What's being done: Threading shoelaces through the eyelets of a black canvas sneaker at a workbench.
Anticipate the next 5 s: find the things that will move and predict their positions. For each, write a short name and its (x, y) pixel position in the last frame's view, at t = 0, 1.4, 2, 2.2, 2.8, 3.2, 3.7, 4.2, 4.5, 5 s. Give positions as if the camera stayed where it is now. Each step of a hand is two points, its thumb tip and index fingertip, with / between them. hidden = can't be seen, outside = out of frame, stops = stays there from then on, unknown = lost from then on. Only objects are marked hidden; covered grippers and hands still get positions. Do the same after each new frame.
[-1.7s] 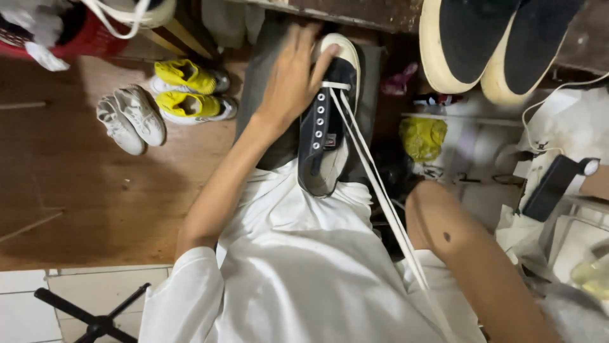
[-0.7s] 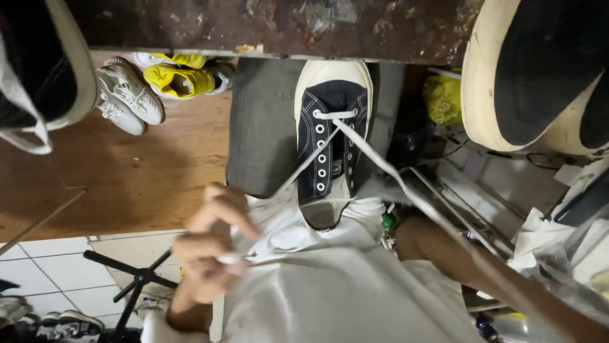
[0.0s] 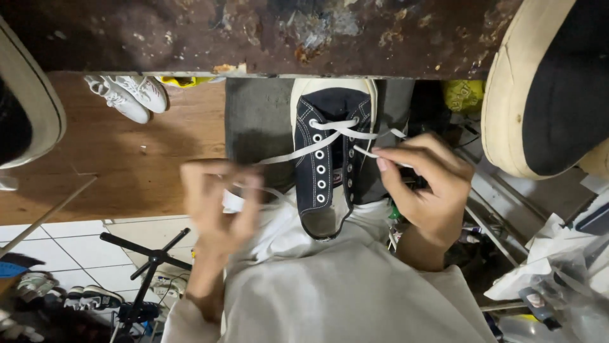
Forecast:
white flat shoelace: (333, 131) (347, 132) (338, 136) (338, 135) (340, 133) (339, 134) (336, 134) (333, 137) (329, 137) (308, 143)
left hand: (256, 179)/(255, 183) (310, 238)/(308, 230) (196, 220)/(190, 213) (220, 182)/(212, 167) (343, 158)/(334, 160) (346, 218)/(334, 216) (312, 174)/(302, 160) (307, 157)/(302, 158) (286, 168)/(301, 155) (261, 168)/(262, 168)
right hand: (379, 154)/(375, 153) (348, 164)/(373, 132) (370, 147)/(378, 145) (375, 145)/(387, 143) (376, 166)/(395, 157) (348, 158)/(373, 137) (348, 152)/(361, 138) (338, 145)/(336, 147) (334, 156)/(335, 140) (340, 153)/(338, 150)

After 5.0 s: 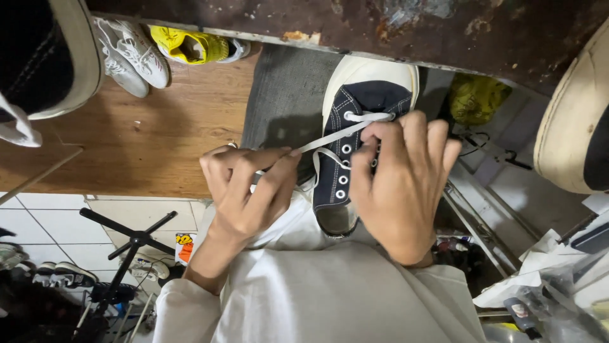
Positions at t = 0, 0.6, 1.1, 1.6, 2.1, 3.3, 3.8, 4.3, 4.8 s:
white flat shoelace: (343, 132) (323, 137) (310, 137) (295, 135) (300, 136) (334, 119) (345, 116) (368, 144) (368, 132)
left hand: (291, 153)/(293, 153) (229, 159)/(232, 152) (175, 158)/(176, 154) (161, 161)/(159, 158) (205, 144)/(201, 140) (334, 143)/(337, 132) (349, 155)/(333, 121) (347, 157)/(322, 128) (228, 139)/(227, 127)
right hand: (373, 147)/(372, 143) (358, 153)/(358, 138) (356, 148)/(352, 137) (359, 141)/(353, 138) (353, 139)/(352, 138) (358, 138)/(357, 140) (369, 148)/(365, 152) (521, 238)/(473, 208) (573, 267)/(578, 242)

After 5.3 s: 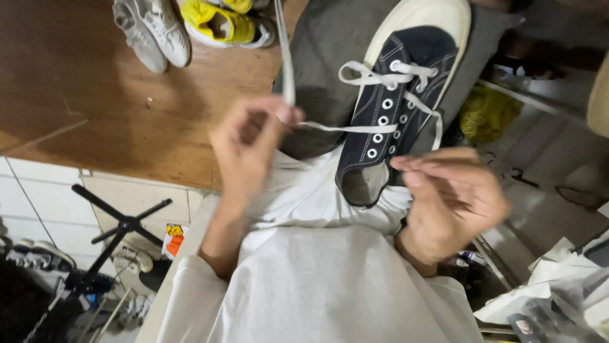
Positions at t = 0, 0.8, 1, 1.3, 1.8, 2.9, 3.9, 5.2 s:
white flat shoelace: (400, 95) (426, 88) (428, 89) (426, 90) (425, 88) (408, 98) (408, 89) (411, 88)
left hand: (287, 112)/(289, 107) (389, 124)/(397, 96) (394, 129)/(408, 109) (401, 128)/(417, 109) (414, 142)/(439, 109) (383, 92)/(389, 72) (366, 93)/(367, 87) (387, 77)/(387, 56)
right hand: (407, 165)/(426, 165) (386, 189)/(409, 187) (389, 189)/(410, 185) (424, 157)/(441, 165) (413, 134)/(431, 143) (475, 194)/(471, 212) (428, 123)/(431, 125) (444, 128)/(442, 129)

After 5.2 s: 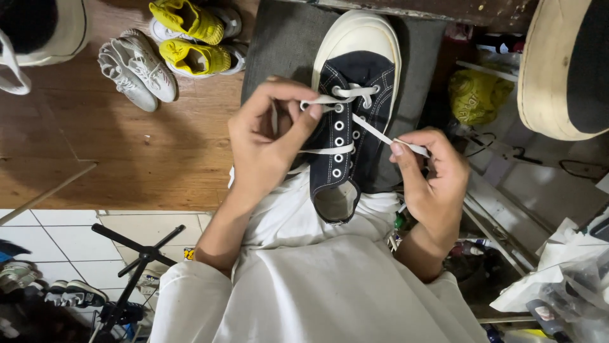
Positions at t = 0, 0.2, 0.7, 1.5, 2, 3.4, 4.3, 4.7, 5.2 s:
white flat shoelace: (350, 111) (350, 111) (350, 112) (352, 120) (357, 123) (353, 115) (351, 100) (347, 113) (354, 112)
left hand: (320, 107)/(314, 89) (314, 100)/(301, 68) (304, 100)/(309, 82) (343, 139)/(329, 89) (344, 139)/(331, 93) (343, 132)/(333, 84) (339, 125)/(335, 99) (332, 121)/(335, 103) (325, 159)/(311, 162)
right hand: (395, 140)/(394, 141) (395, 139)/(395, 142) (397, 142)/(399, 141) (423, 165)/(424, 170) (493, 218)/(499, 223) (372, 131)/(379, 138) (341, 120)/(350, 120) (366, 128)/(370, 125) (410, 128)/(405, 135)

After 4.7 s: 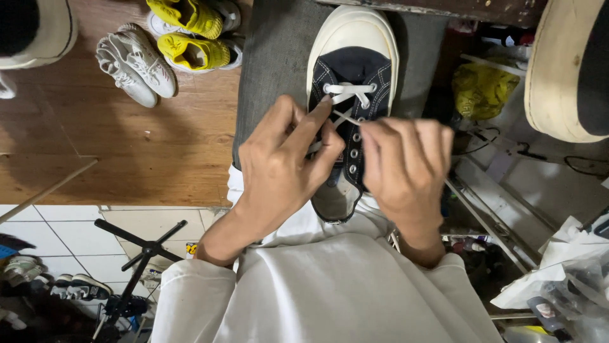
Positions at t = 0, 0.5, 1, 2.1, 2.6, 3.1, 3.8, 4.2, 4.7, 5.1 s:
white flat shoelace: (344, 111) (352, 110) (351, 110) (359, 110) (352, 109) (337, 109) (337, 111) (328, 114) (344, 110) (354, 108)
left hand: (328, 120)/(331, 100) (321, 159)/(307, 162) (313, 155)/(279, 140) (340, 145)/(344, 135) (363, 183)/(363, 164) (336, 159)/(338, 154) (363, 143)/(365, 121) (355, 135)/(365, 122) (365, 126)/(369, 122) (366, 132)/(369, 125)
right hand: (364, 126)/(368, 123) (410, 125)/(405, 133) (424, 134)/(416, 138) (435, 134)/(430, 133) (426, 132)/(425, 134) (437, 127)/(437, 123) (424, 122)/(421, 112) (404, 122)/(403, 122) (454, 131)/(463, 129) (401, 118)/(410, 118)

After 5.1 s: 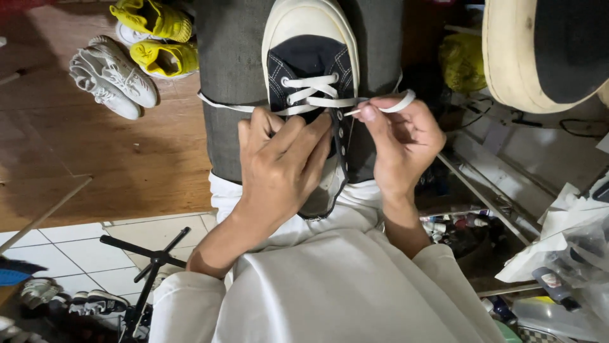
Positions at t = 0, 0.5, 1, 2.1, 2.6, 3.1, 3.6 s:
left hand: (327, 126)/(329, 118) (327, 127)/(330, 115) (304, 145)/(309, 147) (198, 144)/(192, 125) (299, 138)/(283, 133) (297, 194)/(282, 188) (278, 218)/(270, 214)
right hand: (366, 106)/(376, 104) (347, 111)/(357, 110) (333, 124)/(349, 126) (357, 108)/(383, 95) (381, 101)/(378, 136) (319, 136)/(354, 126) (322, 133)/(334, 113)

